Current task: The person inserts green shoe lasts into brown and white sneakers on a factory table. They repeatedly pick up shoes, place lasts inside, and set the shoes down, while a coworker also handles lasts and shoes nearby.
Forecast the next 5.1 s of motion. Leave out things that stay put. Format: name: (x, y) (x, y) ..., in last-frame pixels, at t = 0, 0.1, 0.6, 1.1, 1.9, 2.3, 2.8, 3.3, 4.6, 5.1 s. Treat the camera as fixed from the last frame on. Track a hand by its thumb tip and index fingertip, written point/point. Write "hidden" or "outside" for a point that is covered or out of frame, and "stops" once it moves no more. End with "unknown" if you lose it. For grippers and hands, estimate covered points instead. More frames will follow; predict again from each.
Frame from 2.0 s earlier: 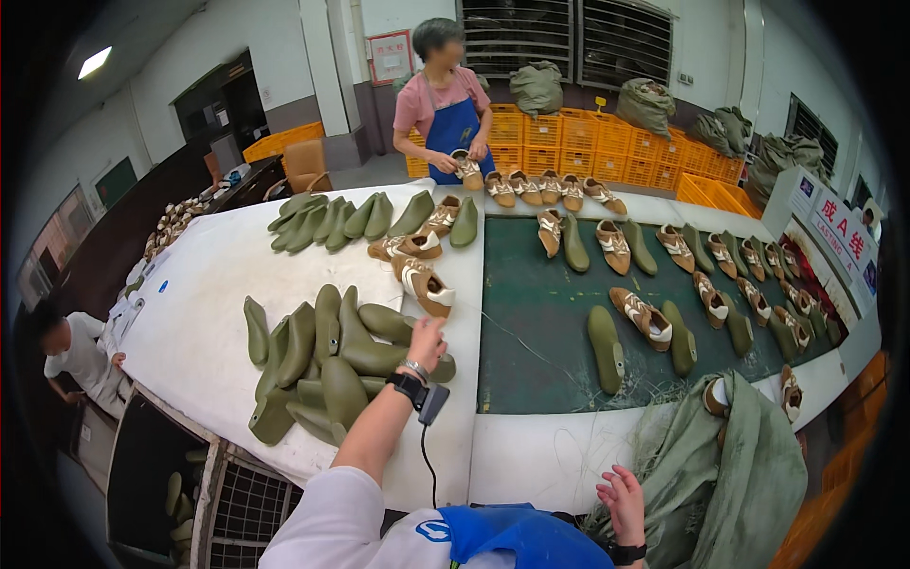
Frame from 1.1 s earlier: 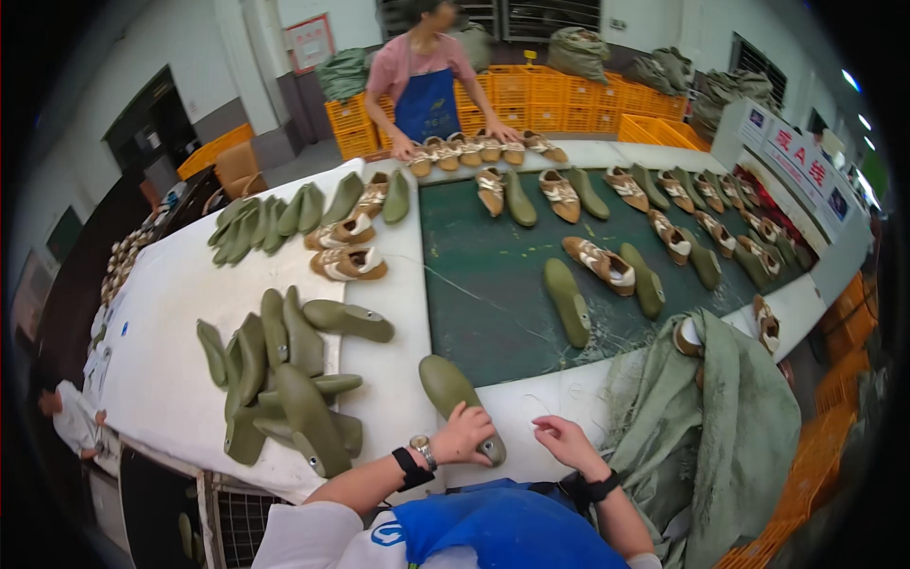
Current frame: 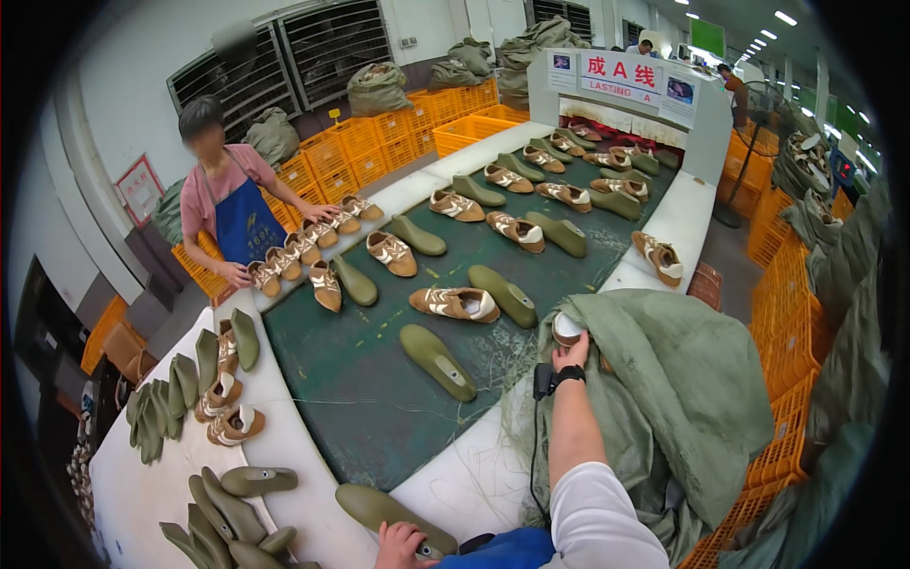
green shoe last: (391, 518) (390, 517) (355, 520) (355, 520) (355, 520) (355, 520) (355, 520) (355, 520) (375, 482) (348, 396)
brown and white sneaker: (567, 329) (568, 317) (435, 465) (373, 481) (395, 497) (408, 499) (405, 501) (385, 473) (386, 330) (386, 330)
left hand: (436, 559)/(424, 537) (437, 559)/(425, 536) (425, 534)/(414, 514) (403, 507)/(394, 472) (376, 522)/(368, 505) (370, 526)/(366, 514) (388, 544)/(398, 541) (371, 511)/(344, 489) (378, 537)/(369, 523) (373, 540)/(368, 530)
right hand: (586, 328)/(574, 336) (588, 320)/(572, 328) (497, 494)/(470, 481) (420, 550)/(420, 531) (412, 523)/(387, 512) (424, 538)/(409, 541) (433, 512)/(431, 499) (406, 533)/(399, 517) (392, 486)/(394, 468) (359, 409)/(359, 381)

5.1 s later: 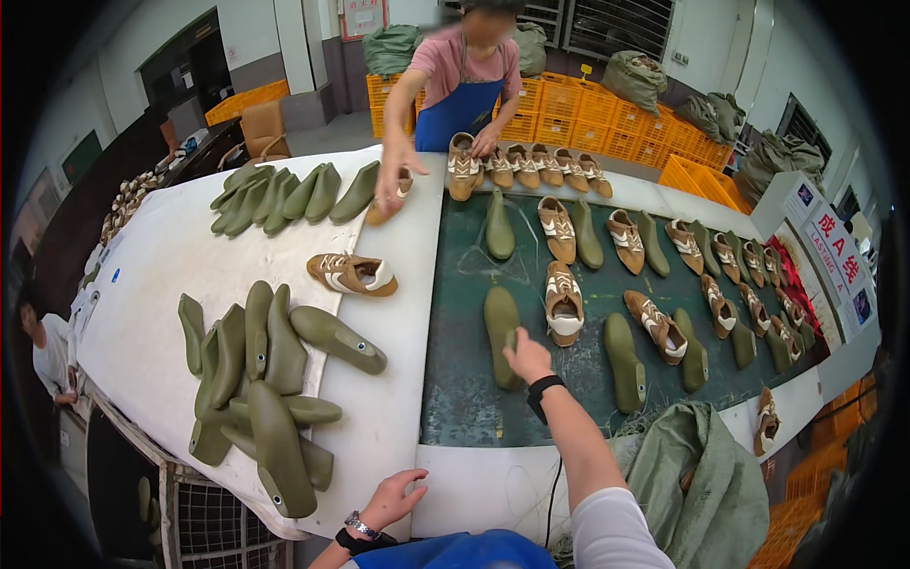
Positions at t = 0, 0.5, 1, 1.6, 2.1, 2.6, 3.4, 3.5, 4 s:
green shoe last: (502, 334) (504, 331) (504, 324) (520, 357) stops
green shoe last: (280, 448) (280, 448) (280, 448) (278, 436) (313, 447) (356, 441) (359, 450) (361, 453) (361, 443)
brown and white sneaker: hidden hidden hidden hidden hidden (687, 478) (631, 488) (622, 489) (570, 492)
green woven sack: (694, 491) (694, 491) (694, 491) (694, 491) (694, 491) (656, 542) (660, 520) (661, 522) (651, 515)
left hand: (424, 490)/(424, 475) (345, 470)/(341, 456) (290, 512)/(258, 486) (301, 482)/(274, 458) (287, 480)/(305, 467) (334, 480)/(327, 449) (329, 507)/(323, 486) (343, 505)/(339, 484) (508, 514)/(541, 509)
right hand: (503, 354)/(521, 328) (514, 386)/(519, 354) (499, 345)/(515, 320) (547, 432)/(553, 406) (618, 542)/(612, 544) (728, 514)/(731, 509) (659, 455)/(669, 451) (670, 463)/(676, 458) (655, 544)/(659, 513)

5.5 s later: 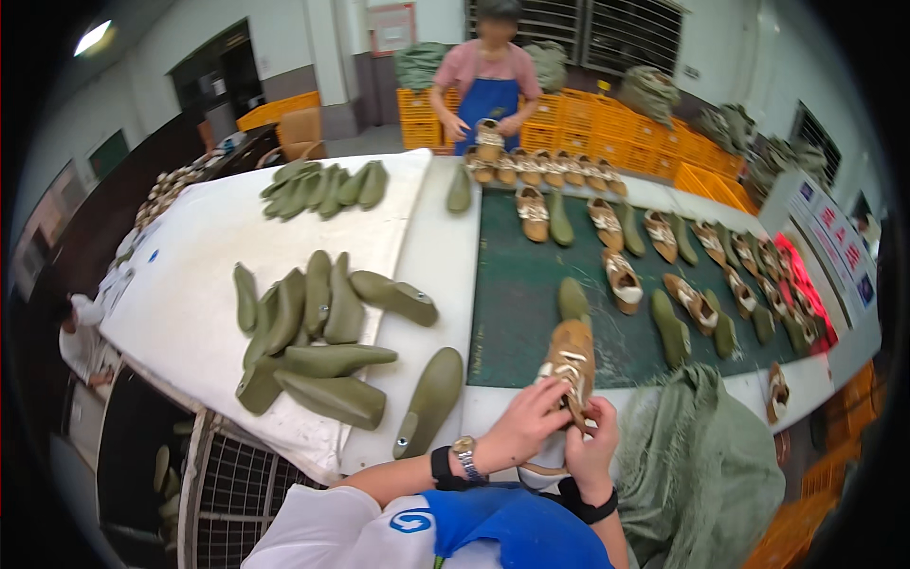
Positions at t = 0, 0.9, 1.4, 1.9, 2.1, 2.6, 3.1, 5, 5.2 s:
green shoe last: (429, 403) (436, 388) (427, 402) (489, 325) (500, 323) (522, 322) stops
brown and white sneaker: (563, 395) (525, 356) (564, 277) stops
green woven sack: (697, 469) (697, 469) (697, 469) (697, 469) (697, 469) (715, 493) (708, 500) (702, 485) (687, 478)
left hand: (550, 425)/(567, 414) (444, 417)/(437, 382) (416, 439)/(398, 409) (482, 336)/(482, 314) (503, 341)/(509, 317) (635, 487)/(667, 482) (697, 364)/(695, 360) (752, 404)/(748, 409) (707, 360)/(718, 346)
right hand: (576, 427)/(586, 403) (536, 371)/(538, 361) (557, 354)/(558, 344) (635, 511)/(641, 504) (609, 556)/(612, 554) (802, 479)/(800, 481) (754, 546)/(777, 541) outside (755, 561)/(757, 557)

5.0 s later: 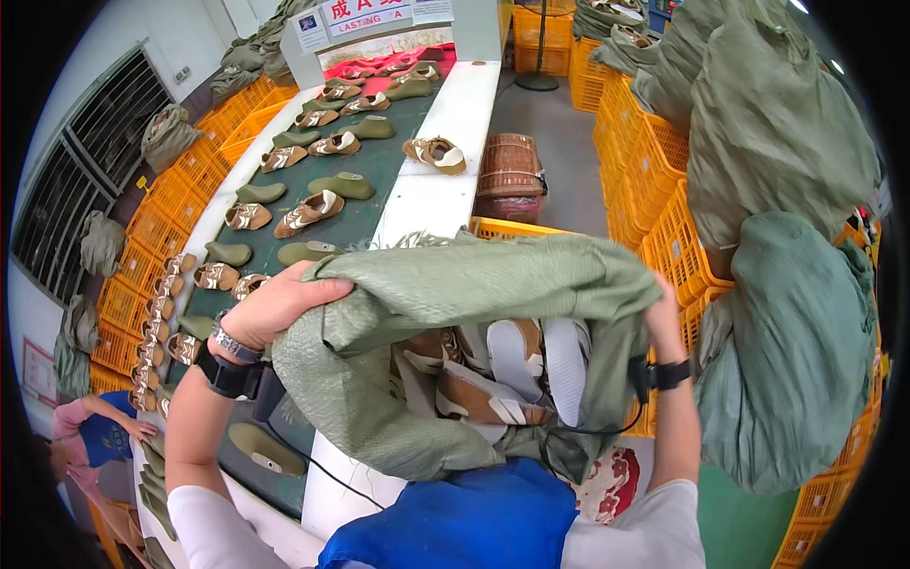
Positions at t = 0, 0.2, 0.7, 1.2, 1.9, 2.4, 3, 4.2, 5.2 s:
green woven sack: (462, 334) (466, 317) (458, 323) (448, 329) (404, 384) (404, 384) (404, 384) (434, 363) (387, 410)
brown and white sneaker: (483, 397) (483, 397) (483, 397) (463, 403) (316, 415) (318, 508) (180, 513) (184, 530) (184, 530)
brown and white sneaker: hidden hidden (388, 356) (388, 356) hidden hidden hidden (373, 402) (282, 433)
left hand: (344, 275)/(363, 268) (322, 271)/(316, 246) (343, 332)/(332, 296) (402, 464)/(402, 448) (295, 504)/(303, 470) (266, 551)/(277, 547) outside (386, 502)/(382, 501) (345, 505)/(282, 461)
right hand: (634, 284)/(629, 275) (641, 212)/(637, 208) (555, 224)/(566, 213) (492, 412)/(474, 372) (351, 438)/(335, 411) (320, 502)/(323, 490) (207, 519)/(208, 502) (377, 418)/(385, 411) (326, 509)/(305, 453)

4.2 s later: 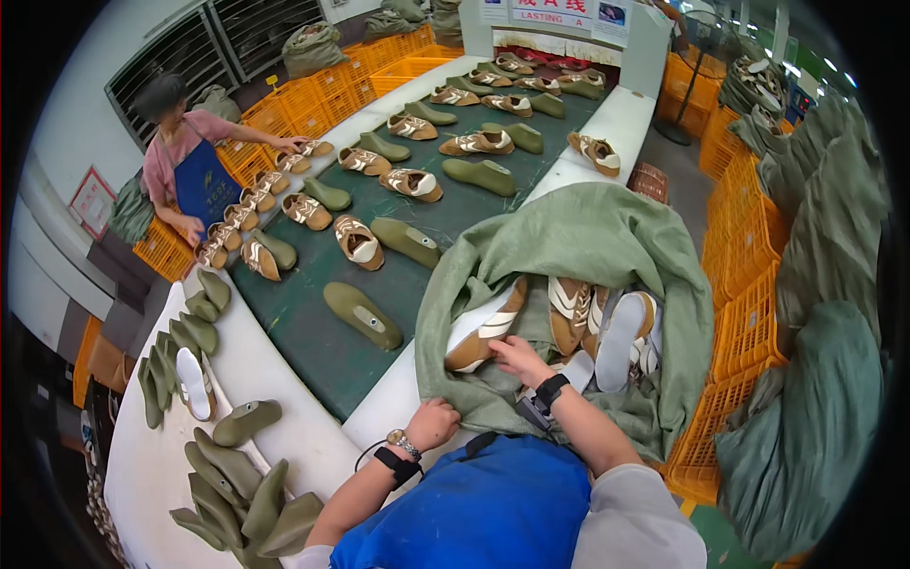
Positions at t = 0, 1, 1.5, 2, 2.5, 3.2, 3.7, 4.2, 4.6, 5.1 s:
green woven sack: (569, 306) (546, 312) (546, 312) (535, 321) (551, 324) (522, 322) stops
brown and white sneaker: (485, 327) (413, 306) (226, 365) (214, 395) (214, 395) (214, 395) (214, 395) (214, 395) hidden hidden
brown and white sneaker: (569, 380) (569, 380) (569, 380) (569, 380) (557, 373) (550, 358) (419, 359) (309, 376) (343, 396) (363, 411)
left hand: (455, 427)/(450, 425) (463, 391)/(410, 327) (218, 384)/(245, 387) (489, 409)/(490, 379) (450, 432)/(445, 420) (287, 389)/(283, 376) (392, 407)/(392, 353) (319, 409)/(290, 395) (330, 421)/(310, 406) (349, 421)/(334, 404)
right hand: (493, 337)/(495, 339) (437, 392)/(447, 324) (543, 339)/(540, 314) (543, 410)/(530, 381) (549, 367)/(550, 342) (548, 356)/(562, 319) (467, 297)/(432, 289) (354, 386)/(341, 364) (346, 413)/(333, 398) (366, 412)/(350, 405)

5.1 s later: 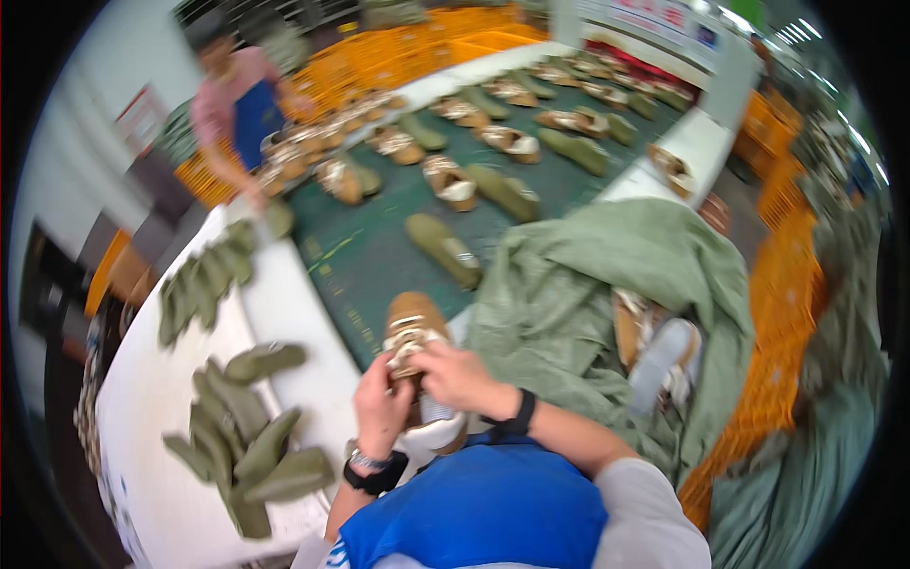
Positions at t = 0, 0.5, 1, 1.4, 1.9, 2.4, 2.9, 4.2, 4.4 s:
green shoe last: (291, 477) (291, 477) (291, 477) (291, 477) (291, 477) (291, 477) (291, 476) (372, 297) (376, 295)
brown and white sneaker: (422, 373) (443, 364) (421, 337) (396, 309) (409, 292) (389, 229) stops
left hand: (403, 380)/(391, 358) (417, 372)/(423, 350) (413, 368)/(412, 352) (404, 371)/(397, 349) (391, 392)/(381, 376) (308, 475)/(278, 465) (335, 469)/(321, 436) (394, 339)/(384, 317) (407, 346)/(401, 323)
right hand: (427, 375)/(411, 363) (440, 357)/(432, 340) (450, 322)/(455, 309) (430, 338)/(426, 313) (420, 317)/(414, 303) (432, 315)/(418, 310) (467, 375)/(446, 366) (622, 358)/(635, 343) (595, 346)/(623, 315)

